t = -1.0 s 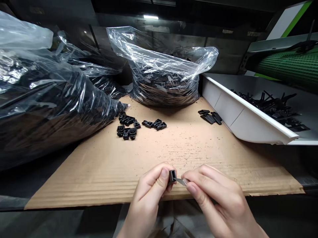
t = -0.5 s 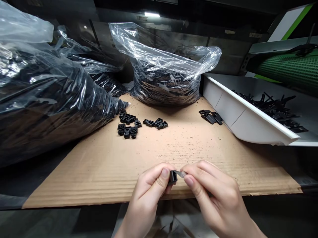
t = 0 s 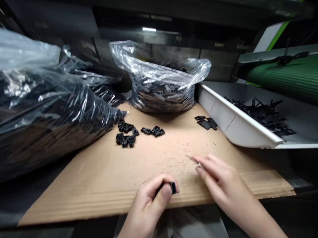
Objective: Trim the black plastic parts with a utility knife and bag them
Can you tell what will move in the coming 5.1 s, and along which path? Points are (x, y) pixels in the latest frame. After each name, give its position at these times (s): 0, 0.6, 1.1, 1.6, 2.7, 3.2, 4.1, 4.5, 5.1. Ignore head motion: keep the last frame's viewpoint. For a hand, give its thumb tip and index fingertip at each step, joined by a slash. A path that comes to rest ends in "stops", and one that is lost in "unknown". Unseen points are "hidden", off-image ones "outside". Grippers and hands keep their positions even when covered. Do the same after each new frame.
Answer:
utility knife: (197, 163) (205, 153) (205, 153) (205, 153) (205, 153) (205, 153) (186, 187) (183, 187) (185, 183)
black plastic runner sprue: hidden hidden (279, 40) (158, 155) hidden hidden hidden hidden hidden
blocky black plastic clip: hidden hidden hidden (154, 171) hidden hidden (170, 179) (171, 181) (172, 185)
left hand: (168, 181)/(170, 201) (160, 30)/(156, 48) unknown
right hand: (195, 169)/(185, 163) (264, 42)/(255, 52) (273, 29)/(273, 25) (162, 143)/(163, 153) unknown

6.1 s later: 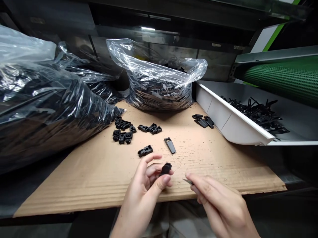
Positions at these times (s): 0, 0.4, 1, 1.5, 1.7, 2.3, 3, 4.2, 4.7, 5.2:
utility knife: (190, 182) (181, 176) (178, 180) (178, 202) (184, 181) (184, 184) (183, 179) (187, 168) (188, 167) (203, 190)
blocky black plastic clip: (166, 170) (167, 175) (167, 180) (168, 181) (171, 182) (174, 186) (171, 174) (170, 173) (104, 171) hidden
left hand: (167, 172)/(164, 161) (168, 179)/(172, 171) (168, 182)/(173, 174) (166, 184)/(177, 179) (161, 184)/(175, 176) (164, 188)/(177, 182) (171, 181)/(170, 167) (174, 182)/(171, 169) (93, 155)/(105, 170) (108, 132)/(115, 135)
right hand: (199, 191)/(185, 178) (189, 183)/(179, 175) (180, 185)/(179, 202) (179, 199)/(180, 218) (185, 182)/(189, 203) (184, 186)/(196, 207) (190, 191)/(179, 176) (188, 173)/(181, 180) (185, 174)/(181, 171) (194, 176)/(186, 174)

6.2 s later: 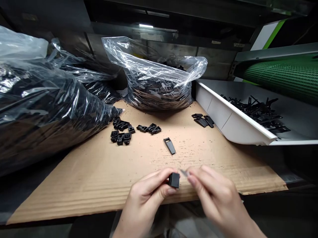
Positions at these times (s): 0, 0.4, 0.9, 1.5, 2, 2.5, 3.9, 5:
utility knife: (186, 174) (194, 178) (186, 179) (201, 182) (192, 167) (193, 195) (180, 176) (184, 186)
blocky black plastic clip: (173, 180) (174, 179) (175, 181) (173, 174) (174, 177) (174, 179) (166, 178) (171, 189)
left hand: (171, 186)/(179, 176) (170, 185)/(178, 173) (169, 187)/(179, 174) (171, 180)/(178, 166) (172, 184)/(179, 171) (170, 184)/(177, 173) (168, 181)/(169, 172) (165, 189)/(175, 183)
right hand: (195, 177)/(186, 178) (197, 182)/(185, 183) (187, 179)/(191, 199) (190, 179)/(192, 194) (183, 167)/(184, 180) (198, 201)/(184, 189) (185, 183)/(178, 180) (186, 187)/(195, 216)

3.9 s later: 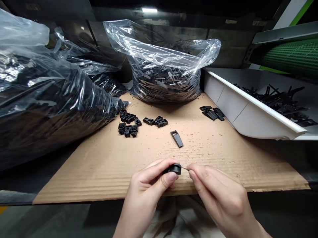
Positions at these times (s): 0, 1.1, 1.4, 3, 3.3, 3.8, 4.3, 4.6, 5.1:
utility knife: (188, 169) (192, 179) (195, 183) (209, 174) (217, 182) (189, 167) (182, 165) (183, 166) (184, 156)
blocky black plastic clip: (173, 170) (179, 181) (181, 185) hidden hidden hidden hidden hidden hidden
flat black plastic lever part: (176, 139) (176, 139) (176, 139) (176, 139) (186, 140) (167, 164) (171, 167) stops
left hand: (175, 173)/(177, 164) (173, 181)/(184, 176) (176, 185)/(187, 180) unknown
right hand: (194, 176)/(186, 173) (195, 180)/(204, 209) (193, 180)/(199, 200) (198, 163)/(192, 171) (202, 157)/(196, 165) (195, 169)/(185, 163) (186, 166)/(183, 174) (187, 168)/(185, 178) (187, 161)/(186, 169)

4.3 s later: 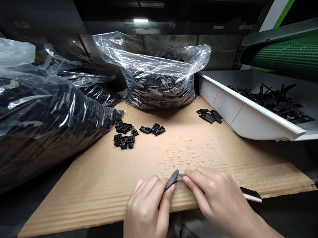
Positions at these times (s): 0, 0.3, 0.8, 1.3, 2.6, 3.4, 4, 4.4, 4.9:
utility knife: (184, 177) (185, 177) (185, 165) (197, 176) (204, 202) (225, 190) (204, 190) (198, 177) (195, 191)
flat black plastic lever part: (172, 180) (174, 181) (174, 181) (175, 187) (188, 196) (190, 200) (186, 180) (188, 187) (190, 185)
left hand: (168, 187)/(174, 189) (168, 190)/(175, 191) (170, 190)/(176, 190) (167, 196)/(177, 191) (181, 187)/(189, 195) (184, 192)/(194, 197) (189, 185)/(193, 191) (191, 190)/(195, 196) (190, 190)/(198, 192)
right hand: (188, 178)/(185, 186) (189, 180)/(187, 190) (188, 171)/(188, 179) (197, 183)/(189, 176) (227, 210)/(203, 199) (216, 203)/(209, 202) (211, 200)/(195, 181) (206, 184)/(197, 183) (204, 196)/(194, 194)

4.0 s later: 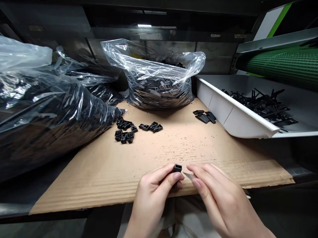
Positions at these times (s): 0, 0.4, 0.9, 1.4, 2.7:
utility knife: (191, 177) (188, 168) (184, 178) (186, 170) (193, 178)
flat black plastic lever part: (177, 169) (178, 176) (180, 174) (182, 178) (170, 187)
left hand: (180, 174)/(183, 179) (181, 178)/(184, 183) (180, 178)/(187, 179) (183, 180)/(189, 183) (168, 176)/(169, 199)
right hand: (196, 184)/(185, 170) (194, 173)/(187, 173) (191, 182)/(184, 182) (192, 172)/(187, 177) (194, 174)/(194, 196)

